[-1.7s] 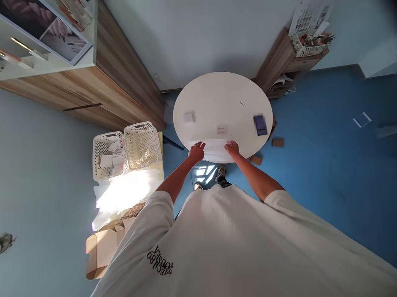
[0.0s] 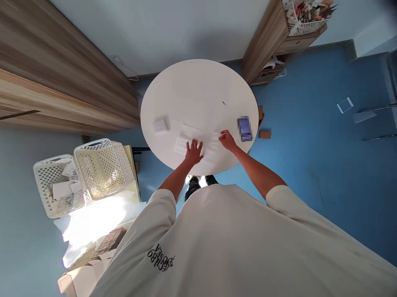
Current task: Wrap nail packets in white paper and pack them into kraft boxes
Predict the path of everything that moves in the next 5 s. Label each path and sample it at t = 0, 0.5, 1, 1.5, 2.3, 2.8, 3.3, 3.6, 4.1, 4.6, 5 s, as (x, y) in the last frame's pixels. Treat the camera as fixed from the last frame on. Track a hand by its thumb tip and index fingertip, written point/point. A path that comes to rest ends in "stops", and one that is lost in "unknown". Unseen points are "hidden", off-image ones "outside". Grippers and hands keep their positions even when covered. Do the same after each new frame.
white wrapping paper sheet: (200, 146) (202, 143) (202, 144) (200, 144) (202, 142) (201, 138) (202, 138) (202, 138) (200, 147) (199, 141) (200, 139)
small clear nail packet: (216, 137) (208, 146) (205, 148) (201, 150) (203, 148) hidden hidden hidden hidden hidden hidden
left hand: (203, 156)/(202, 142) (193, 152)/(198, 139) (196, 156)/(194, 142) (196, 157)/(196, 144) (196, 150)/(197, 140) (199, 159)/(204, 157) (199, 157)/(204, 148) (201, 154)/(204, 146) (200, 161)/(201, 154) (197, 145)/(198, 144) (196, 144)/(197, 140)
right hand: (220, 138)/(221, 135) (213, 148)/(212, 145) (210, 147)/(210, 144) (207, 154)/(205, 152) (209, 159)/(207, 159) (209, 148)/(208, 149) (210, 147)/(207, 145) (213, 152)/(208, 148) (208, 159)/(203, 155) (204, 146)/(202, 143) (205, 144)/(206, 137)

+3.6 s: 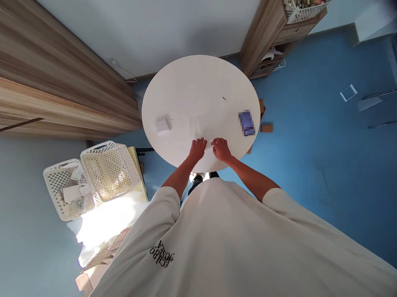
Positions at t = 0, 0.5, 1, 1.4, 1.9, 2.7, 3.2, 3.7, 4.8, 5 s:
white wrapping paper sheet: (204, 135) (202, 144) (201, 138) (202, 137) (204, 137) (199, 137) (194, 142) (194, 142) (202, 136) (201, 136)
left hand: (204, 151)/(207, 143) (203, 158)/(204, 151) (199, 143)/(200, 142) (198, 141)/(199, 138) (203, 148)/(208, 139) (198, 148)/(202, 136) (190, 147)/(185, 143) (192, 147)/(190, 146) (200, 151)/(204, 145) (200, 151)/(203, 143)
right hand: (215, 149)/(210, 145) (211, 156)/(206, 153) (206, 143)/(204, 140) (207, 141)/(208, 134) (214, 142)/(217, 139) (205, 145)/(203, 141) (203, 146)/(201, 141) (203, 148)/(199, 142) (209, 149)/(203, 144) (210, 149)/(202, 143)

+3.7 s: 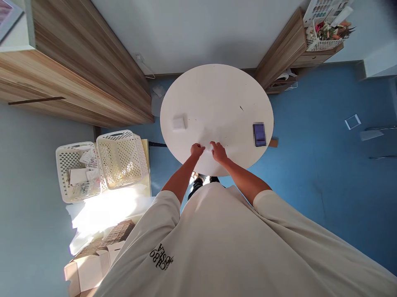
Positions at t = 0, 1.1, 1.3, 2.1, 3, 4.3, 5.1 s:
white wrapping paper sheet: (207, 144) (216, 140) (215, 140) (213, 141) (211, 134) (195, 121) (195, 121)
left hand: (204, 148)/(202, 147) (211, 153)/(215, 148) (211, 154)/(215, 146) (211, 147)/(213, 143) (208, 147)/(208, 135) (187, 153)/(190, 141) (204, 188)/(205, 177)
right hand: (214, 151)/(211, 144) (220, 153)/(215, 147) (221, 153)/(214, 147) (217, 146)/(213, 143) (213, 138)/(215, 137) (203, 139)/(199, 133) (222, 175)/(218, 170)

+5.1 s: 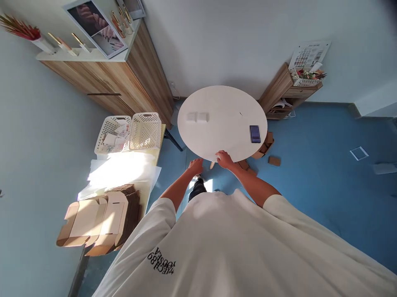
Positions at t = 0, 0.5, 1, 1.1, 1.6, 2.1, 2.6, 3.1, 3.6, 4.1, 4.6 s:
brown kraft folding box: (99, 216) (99, 216) (99, 216) (98, 218) (98, 215) (95, 218) (95, 213) (144, 172) (201, 159) (219, 144) (219, 133)
left hand: (201, 167)/(204, 160) (188, 183)/(189, 176) (136, 203)/(132, 197) (132, 206)/(127, 201) (128, 211)/(129, 207) (124, 216)/(126, 211) (125, 211)/(125, 204) (162, 189)/(166, 180) (207, 170)/(212, 167) (213, 162)/(215, 159) (209, 150)/(212, 148)
right hand: (218, 158)/(215, 155) (203, 174)/(199, 171) (170, 198)/(166, 194) (167, 202)/(163, 198) (162, 208)/(159, 204) (165, 209)/(162, 205) (166, 210)/(162, 207) (177, 188)/(182, 172) (218, 170)/(215, 163) (229, 162)/(225, 159) (223, 153)/(223, 149)

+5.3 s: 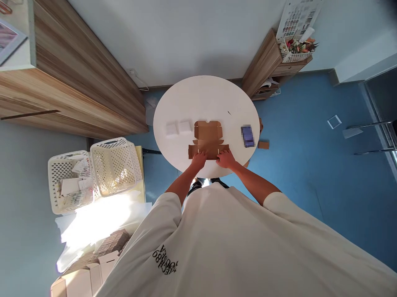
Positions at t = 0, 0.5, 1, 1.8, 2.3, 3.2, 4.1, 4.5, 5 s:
left hand: (204, 162)/(207, 157) (207, 161)/(208, 157) (206, 160)/(208, 155) (203, 159)/(207, 153) (201, 158)/(206, 150) (203, 150)/(201, 146) (200, 153)/(200, 154) (200, 153)/(200, 154) (207, 157)/(210, 143)
right hand: (218, 158)/(217, 157) (213, 138)/(210, 129) (212, 139)/(210, 132) (210, 148)/(208, 136) (211, 157)/(211, 138) stops

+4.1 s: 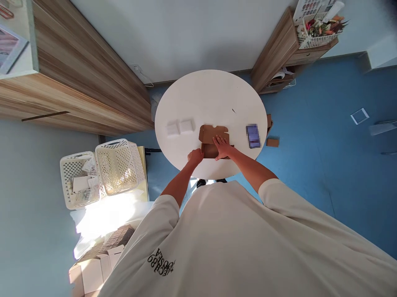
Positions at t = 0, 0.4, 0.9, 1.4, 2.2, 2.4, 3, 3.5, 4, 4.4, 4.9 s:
left hand: (202, 154)/(201, 156) (202, 154)/(202, 156) (208, 159)/(211, 144) (208, 160)/(208, 144) (209, 160)/(209, 144) (209, 160)/(209, 143) (206, 160)/(208, 144) (206, 160)/(208, 144) (194, 139)/(196, 133) (187, 129)/(188, 124) (188, 131)/(188, 125)
right hand: (213, 161)/(212, 137) (213, 161)/(212, 138) (212, 159)/(212, 138) (228, 154)/(230, 140) (220, 148)/(220, 146) (220, 149)/(222, 152) (222, 150)/(222, 151) (218, 152)/(219, 144) (218, 156)/(216, 143) stops

